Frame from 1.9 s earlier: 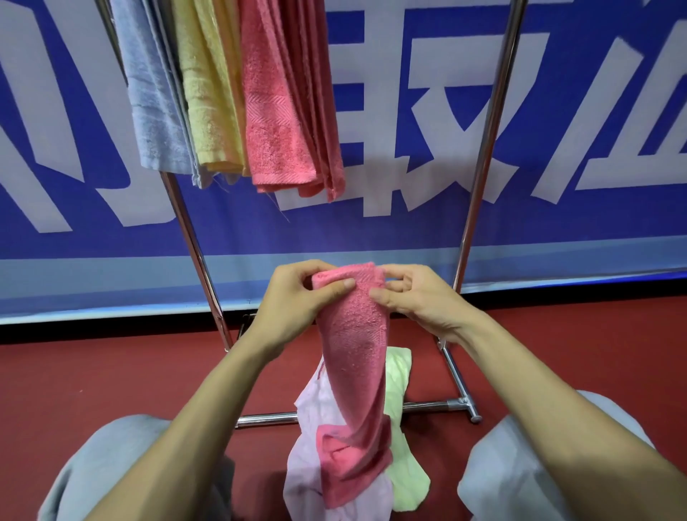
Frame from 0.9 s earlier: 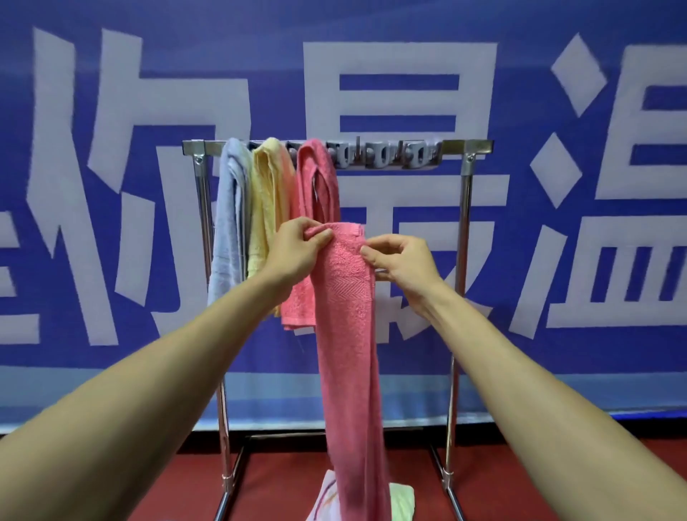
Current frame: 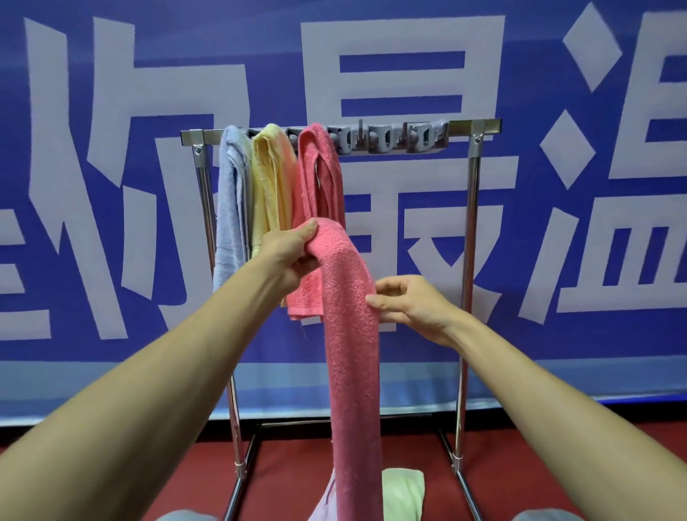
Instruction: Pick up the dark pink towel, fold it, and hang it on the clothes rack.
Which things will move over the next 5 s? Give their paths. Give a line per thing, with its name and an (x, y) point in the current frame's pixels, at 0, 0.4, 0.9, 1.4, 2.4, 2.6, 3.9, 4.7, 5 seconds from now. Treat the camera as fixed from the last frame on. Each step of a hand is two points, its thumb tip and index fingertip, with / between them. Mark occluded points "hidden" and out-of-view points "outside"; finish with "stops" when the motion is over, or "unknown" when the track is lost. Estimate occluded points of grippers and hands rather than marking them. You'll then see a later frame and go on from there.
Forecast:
dark pink towel: (352, 376) (343, 402) (371, 409) (365, 421) (327, 420) (326, 421) (365, 431) (346, 412) (357, 423)
left hand: (322, 225)/(323, 231) (294, 252)/(313, 279) (354, 337)/(356, 347) (361, 317)/(363, 319) (323, 314)/(329, 318) (318, 313)/(325, 316) (357, 337)/(364, 332) (320, 330)/(322, 332) (335, 341)/(342, 349)
right hand: (365, 301)/(359, 298) (346, 278)/(346, 273) (373, 286)/(375, 282) (389, 311)/(374, 333) (343, 342)/(334, 348) (346, 345)/(335, 344) (387, 321)/(381, 320) (351, 348)/(345, 342) (354, 330)/(350, 320)

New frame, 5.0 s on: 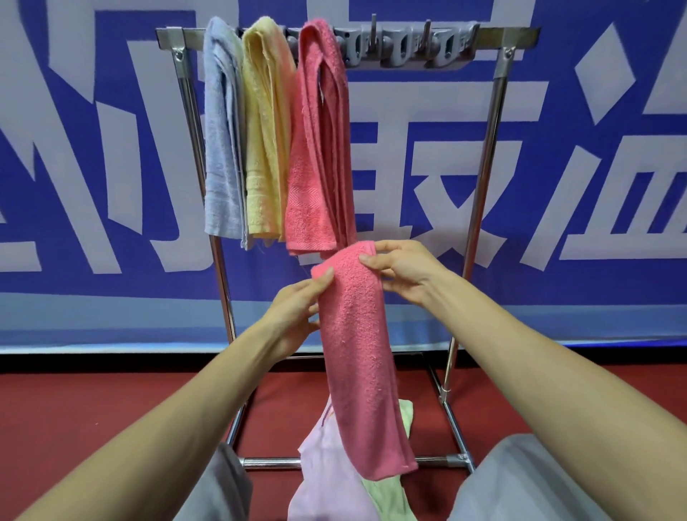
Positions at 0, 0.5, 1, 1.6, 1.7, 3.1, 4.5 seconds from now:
dark pink towel: (359, 354) (368, 349) (360, 334) (361, 340) (368, 333) (363, 132) (357, 241)
left hand: (337, 275)/(344, 284) (363, 247)/(371, 253) (369, 233)/(365, 243) (371, 207)/(362, 198) (374, 200)/(364, 195) outside/(350, 8) (376, 254)/(376, 253)
right hand: (358, 264)/(354, 253) (401, 246)/(409, 235) (396, 240)/(400, 239) (369, 235)/(367, 240) (376, 218)/(379, 223) outside/(396, 2) (412, 227)/(407, 227)

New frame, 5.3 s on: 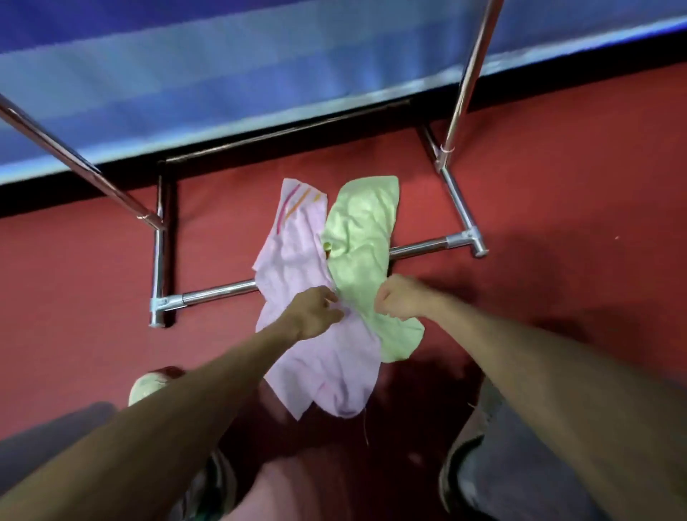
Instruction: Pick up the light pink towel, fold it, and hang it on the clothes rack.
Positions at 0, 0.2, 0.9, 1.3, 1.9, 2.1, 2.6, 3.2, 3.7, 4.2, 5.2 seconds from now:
light pink striped towel: (313, 290) (315, 298) (280, 291) (190, 275) (243, 315) (259, 312) (231, 370) (280, 326) (305, 318) (330, 318) (320, 248)
left hand: (343, 313)/(334, 301) (320, 321)/(286, 301) (277, 297)/(264, 307) (178, 153)/(177, 166) (104, 32)/outside (73, 21)/outside (108, 27)/outside (198, 77)/(236, 24) (222, 12)/(239, 37) (295, 67)/(288, 26) (177, 103)/(156, 171)
right hand: (384, 305)/(381, 311) (370, 323)/(368, 325) (319, 300)/(321, 306) (162, 198)/(242, 212) (174, 53)/(194, 53) (273, 133)/(325, 152) (159, 139)/(197, 116) outside outside outside outside

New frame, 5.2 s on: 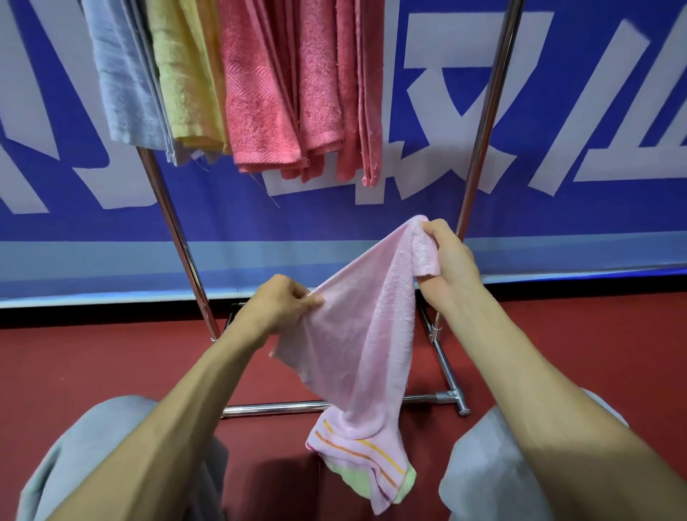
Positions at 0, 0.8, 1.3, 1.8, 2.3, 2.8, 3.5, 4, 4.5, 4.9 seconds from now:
light pink striped towel: (365, 354) (332, 382) (338, 383) (342, 382) (345, 390) (361, 385) (339, 383) (332, 382) (341, 351) (326, 255)
left hand: (319, 297)/(304, 318) (306, 276)/(314, 285) (309, 273)/(323, 274) (313, 266)/(324, 272) (305, 275)/(313, 288) (359, 319)/(348, 310) (311, 286)/(291, 295) (286, 282)/(271, 290) (261, 205)/(270, 209) (215, 2)/(228, 23)
right hand: (415, 229)/(419, 234) (344, 283)/(338, 269) (326, 317)/(327, 270) (329, 303)/(332, 265) (360, 297)/(339, 285) (378, 276)/(347, 280) (375, 282)/(373, 287) (379, 284)/(373, 284) (378, 205)/(379, 194) (397, 28)/(395, 6)

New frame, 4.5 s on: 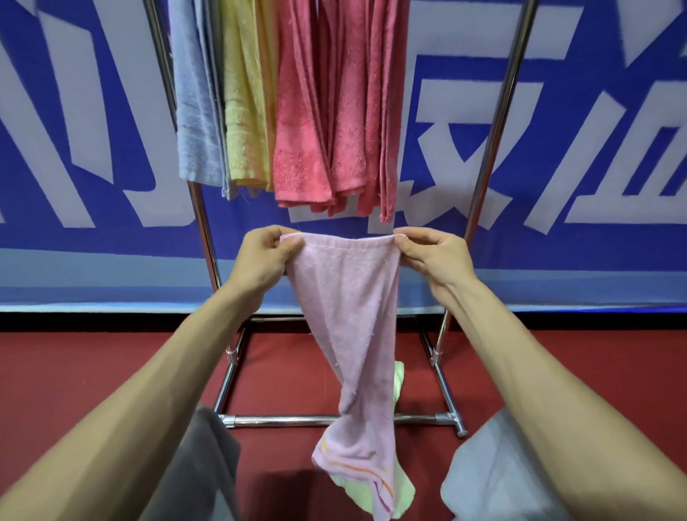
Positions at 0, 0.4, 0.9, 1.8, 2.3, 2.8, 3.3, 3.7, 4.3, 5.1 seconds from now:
light pink striped towel: (360, 360) (354, 280) (354, 198) (356, 335) (352, 382) (347, 397) (352, 400) (355, 395) (364, 394) (381, 265)
left hand: (300, 237)/(307, 241) (288, 99)/(296, 113) outside (319, 221)/(318, 230) (330, 282)/(330, 289) (346, 303)/(344, 301) (327, 296)/(337, 288) (349, 321)/(337, 274) (363, 312)/(361, 318) (386, 27)/(382, 55)
right hand: (393, 241)/(395, 232) (416, 119)/(415, 104) outside (411, 233)/(398, 228) (376, 289)/(371, 287) (354, 306)/(349, 302) (352, 308)/(355, 304) (370, 310)/(361, 303) (387, 295)/(378, 288) (426, 64)/(410, 70)

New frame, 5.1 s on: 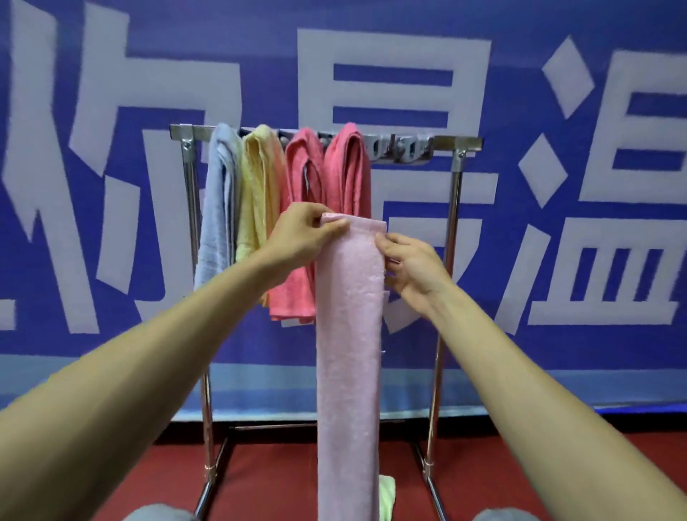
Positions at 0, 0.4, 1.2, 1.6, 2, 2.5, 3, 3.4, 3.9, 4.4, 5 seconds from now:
light pink striped towel: (349, 376) (348, 340) (327, 428) (335, 475) (333, 492) (334, 504) (317, 482) (311, 483) (341, 476) (357, 474) (307, 492)
left hand: (346, 218)/(345, 231) (326, 177)/(325, 194) (307, 308)/(312, 315) (294, 373)/(306, 380) (332, 426)/(331, 428) (329, 403)/(327, 408) (304, 389)/(303, 392) (301, 389)/(296, 396) (322, 408)/(316, 408) (342, 422)/(348, 422) (304, 387)/(306, 396)
right hand: (373, 237)/(364, 239) (358, 187)/(353, 193) (348, 377)/(343, 374) (343, 405)/(342, 400) (353, 391)/(350, 384) (359, 382)/(346, 420) (338, 411)/(334, 428) (332, 422)/(329, 422) (347, 396)/(342, 398) (369, 394)/(365, 386) (337, 398)/(320, 429)

